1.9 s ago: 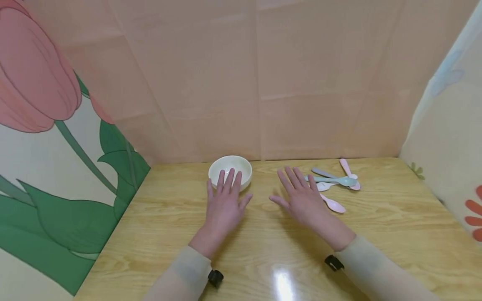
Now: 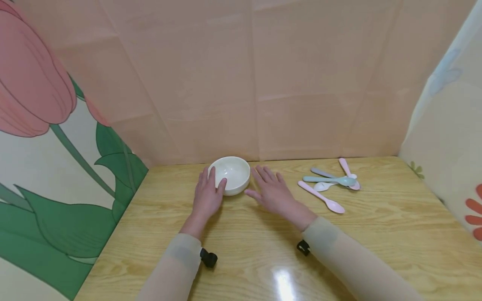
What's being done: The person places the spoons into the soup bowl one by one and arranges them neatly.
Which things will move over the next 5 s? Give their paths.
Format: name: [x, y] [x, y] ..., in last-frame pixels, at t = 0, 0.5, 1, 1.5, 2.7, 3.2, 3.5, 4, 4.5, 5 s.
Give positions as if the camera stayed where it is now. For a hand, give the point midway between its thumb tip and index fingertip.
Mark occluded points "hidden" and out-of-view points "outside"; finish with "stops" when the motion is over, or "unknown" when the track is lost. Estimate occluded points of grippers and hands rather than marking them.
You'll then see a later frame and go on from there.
white soup bowl: [229, 176] [230, 175] [233, 178] [239, 181] [253, 189] [259, 190] stops
left hand: [228, 173] [228, 174] [230, 175] [237, 178] [250, 185] [254, 186] [255, 187] [252, 185] stops
right hand: [258, 180] [253, 182] [257, 184] [263, 188] [279, 200] [284, 205] [287, 206] [295, 201] [309, 190] [320, 183]

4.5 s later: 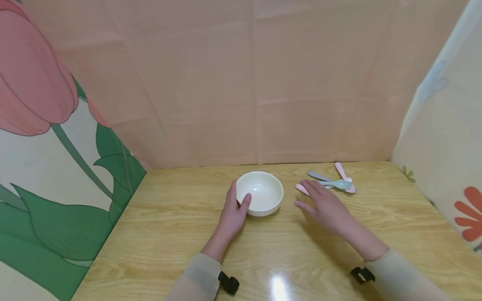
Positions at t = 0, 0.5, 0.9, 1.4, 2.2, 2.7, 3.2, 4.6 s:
right hand: [308, 192] [318, 185] [321, 186] [319, 190] [317, 195] [317, 197] [318, 197] [314, 178]

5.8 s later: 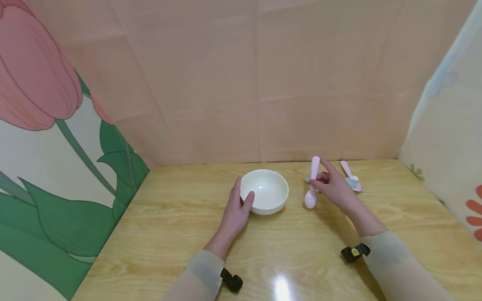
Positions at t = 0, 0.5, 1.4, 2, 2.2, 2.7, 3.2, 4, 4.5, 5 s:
pink plastic spoon: [313, 183] [313, 182] [312, 177] [306, 173] [304, 170] [296, 162] [278, 169] [266, 182] [264, 187] [262, 188]
right hand: [323, 168] [322, 166] [323, 158] [318, 154] [317, 151] [308, 144] [288, 149] [274, 164] [269, 169] [267, 172]

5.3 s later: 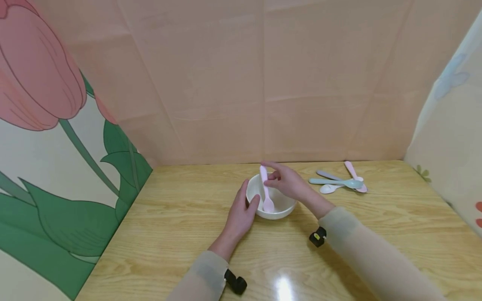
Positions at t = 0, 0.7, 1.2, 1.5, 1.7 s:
right hand: [271, 173] [272, 175] [274, 173] [279, 169] [282, 168]

